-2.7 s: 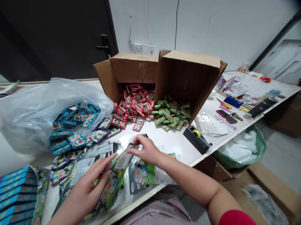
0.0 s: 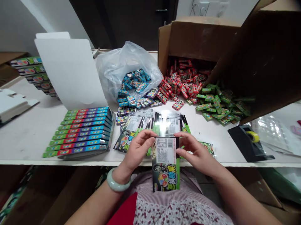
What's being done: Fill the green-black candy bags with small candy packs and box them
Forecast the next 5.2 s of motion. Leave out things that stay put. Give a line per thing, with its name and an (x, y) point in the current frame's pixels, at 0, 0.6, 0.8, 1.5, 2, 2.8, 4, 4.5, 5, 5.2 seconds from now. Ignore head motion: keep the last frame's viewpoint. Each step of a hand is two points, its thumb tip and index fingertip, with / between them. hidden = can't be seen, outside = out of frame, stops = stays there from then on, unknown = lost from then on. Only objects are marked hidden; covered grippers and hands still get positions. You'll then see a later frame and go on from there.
green-black candy bag: (166, 164) (166, 162) (165, 160) (167, 160) (168, 160) (169, 156) (166, 157) (148, 126) (153, 133) (159, 134)
small green candy pack: hidden hidden hidden hidden hidden hidden hidden (219, 102) (212, 108) (203, 115)
left hand: (156, 138)/(157, 137) (159, 137)/(160, 138) (161, 133)/(160, 133) (160, 137)/(163, 139) (159, 137)/(161, 136) (159, 134)/(158, 133) (163, 135)/(160, 132) (133, 114)/(134, 109) (140, 131)/(140, 118) (152, 142)/(158, 123)
right hand: (177, 149)/(174, 135) (175, 141)/(175, 140) (171, 135)/(172, 135) (177, 141)/(174, 139) (175, 139)/(172, 138) (205, 133)/(206, 135) (162, 132)/(166, 132) (213, 101)/(212, 100) (214, 110)/(213, 111) (206, 118)/(205, 110)

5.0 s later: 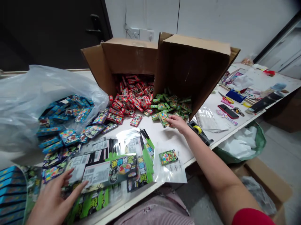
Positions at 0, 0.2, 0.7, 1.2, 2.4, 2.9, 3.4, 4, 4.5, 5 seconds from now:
green-black candy bag: (109, 173) (115, 172) (109, 168) (110, 174) (103, 182) (110, 174) (112, 176) (102, 174) (96, 172) (97, 168)
small green candy pack: (164, 118) (157, 129) (137, 147) (133, 163) (128, 168) (130, 158) (130, 162) hidden hidden hidden
small red candy pack: (136, 121) (136, 121) (136, 121) (136, 121) (136, 121) (136, 121) (136, 121) (135, 122) (137, 122) (130, 128)
left hand: (87, 181)/(81, 163) (108, 186)/(111, 158) (107, 184)/(99, 157) (109, 192)/(100, 164) (101, 196)/(88, 172) (108, 194)/(96, 166) (110, 194)/(99, 167) (102, 188)/(89, 163) (96, 184)/(83, 161) (100, 181)/(86, 158)
right hand: (166, 120)/(167, 120) (160, 132)/(159, 122) (140, 151)/(142, 136) (138, 161)/(135, 151) (130, 160)/(127, 155) (128, 150)/(132, 144) (127, 156)/(129, 154) (134, 122)/(137, 118) (140, 126)/(137, 123) (132, 136)/(125, 121)

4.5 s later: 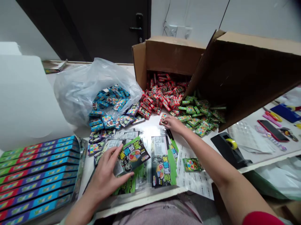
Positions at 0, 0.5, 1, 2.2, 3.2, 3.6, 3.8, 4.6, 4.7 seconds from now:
green-black candy bag: (131, 157) (131, 154) (140, 161) (120, 161) (127, 162) (134, 162) (141, 167) (113, 172) (111, 173)
small red candy pack: (164, 119) (162, 125) (158, 154) hidden hidden hidden hidden hidden hidden
small purple candy pack: hidden hidden hidden (128, 116) (162, 146) (157, 151) (160, 160) hidden hidden
left hand: (129, 168)/(123, 145) (132, 166)/(124, 143) (136, 178)/(133, 150) (121, 175)/(110, 151) (127, 176)/(122, 151) (131, 179)/(127, 151) (135, 184)/(132, 153) (113, 196)/(98, 163) (112, 195)/(97, 164)
right hand: (166, 124)/(163, 120) (163, 133)/(158, 116) (163, 164)/(149, 145) (131, 120)/(129, 117) (169, 156)/(159, 140) (163, 161)/(152, 145) (161, 171)/(149, 152) (109, 134)/(104, 124) (106, 133)/(100, 124)

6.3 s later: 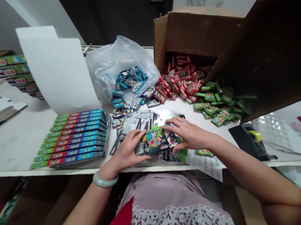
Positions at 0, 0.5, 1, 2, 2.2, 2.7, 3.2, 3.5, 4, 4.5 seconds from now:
green-black candy bag: (151, 142) (156, 144) (160, 163) (157, 166) (156, 166) (160, 163) (163, 158) (165, 159) (161, 163) (160, 162)
small blue candy pack: (171, 138) (165, 125) hidden hidden hidden hidden hidden hidden hidden hidden
left hand: (148, 155)/(147, 130) (154, 144)/(149, 130) (153, 156)/(149, 137) (152, 142)/(150, 144) (148, 148)/(151, 150) (152, 146)/(153, 142) (152, 141)/(153, 138) (156, 141)/(156, 139) (155, 143)/(156, 142) (160, 151)/(156, 140)
right hand: (172, 150)/(160, 128) (170, 134)/(165, 125) (170, 144)/(172, 133) (161, 141)/(165, 144) (164, 152)/(164, 151) (167, 147)/(165, 145) (197, 131)/(197, 131) (200, 132)/(200, 134) (160, 138)/(164, 140) (159, 140)/(161, 139)

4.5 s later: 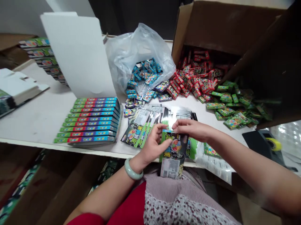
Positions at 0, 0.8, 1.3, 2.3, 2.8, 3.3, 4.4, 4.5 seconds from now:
green-black candy bag: (173, 154) (83, 105) (78, 113) hidden hidden hidden hidden hidden
white sticker sheet: (214, 161) hidden hidden hidden hidden hidden (219, 156) (220, 156)
left hand: (174, 143)/(170, 132) (72, 124)/(79, 122) (77, 125)/(77, 127) unknown
right hand: (173, 133)/(175, 132) (100, 107)/(93, 94) (92, 114)/(79, 107) (119, 134)/(115, 132) (153, 114)/(153, 112) (138, 125)/(142, 111) (230, 149)/(232, 143) (233, 147)/(234, 141)

